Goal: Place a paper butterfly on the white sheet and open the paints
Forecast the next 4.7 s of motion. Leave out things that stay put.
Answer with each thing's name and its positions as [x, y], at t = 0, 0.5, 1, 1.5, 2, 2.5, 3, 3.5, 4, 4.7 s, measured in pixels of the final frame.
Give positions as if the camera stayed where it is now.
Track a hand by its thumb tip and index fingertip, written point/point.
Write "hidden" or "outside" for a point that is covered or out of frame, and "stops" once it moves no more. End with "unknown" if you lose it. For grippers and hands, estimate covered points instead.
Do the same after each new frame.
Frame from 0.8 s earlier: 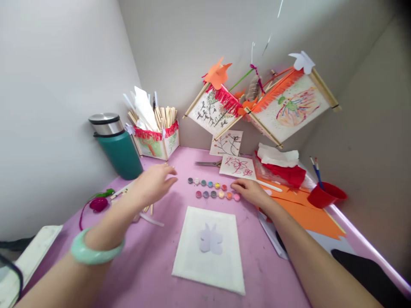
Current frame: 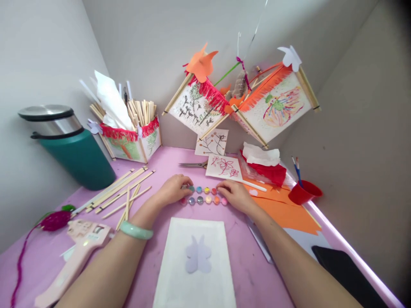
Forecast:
paint pot strip with blue, yellow and red pots: [202, 190] [202, 188] [202, 187] [203, 188] [203, 188] [203, 188] [202, 188] [201, 186] [208, 186] [211, 186]
left hand: [190, 190]/[192, 187] [191, 189]/[192, 186] [193, 189]/[193, 186] [194, 189]/[194, 186] [193, 191]/[194, 186] [193, 187]/[195, 186] [199, 190]/[200, 185] [202, 189]/[203, 186] [209, 189]/[211, 183] [209, 188]/[211, 187]
right hand: [219, 188]/[217, 190] [219, 188]/[216, 190] [220, 189]/[215, 189] [217, 189]/[215, 187] [216, 191]/[213, 189] [216, 191]/[213, 188] [215, 191]/[213, 190] [213, 191]/[209, 186] [211, 191]/[211, 186] [209, 189]/[211, 190]

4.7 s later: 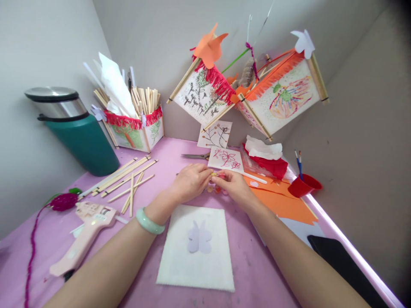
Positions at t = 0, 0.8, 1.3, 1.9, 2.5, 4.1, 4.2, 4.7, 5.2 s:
paint pot strip with blue, yellow and red pots: [213, 175] [217, 175] [216, 175] [217, 174] [216, 173] [200, 176] [201, 176] [196, 180] [196, 180]
white pen: [255, 178] [255, 178] [255, 178] [255, 178] [255, 178] [257, 181] [260, 176] [218, 177] [207, 193]
left hand: [212, 176]/[214, 176] [212, 178]/[212, 180] [210, 178]/[208, 182] [212, 177]/[213, 178] [211, 176]/[211, 178] [196, 167]/[200, 168] [200, 165]/[204, 167] [210, 182]/[210, 158] [194, 196]/[196, 191]
right hand: [211, 177]/[214, 179] [213, 180]/[214, 184] [211, 178]/[220, 182] [213, 178]/[215, 183] [212, 177]/[212, 183] [264, 183]/[270, 185] [270, 181]/[272, 183] [231, 188]/[229, 193] [212, 185]/[208, 182]

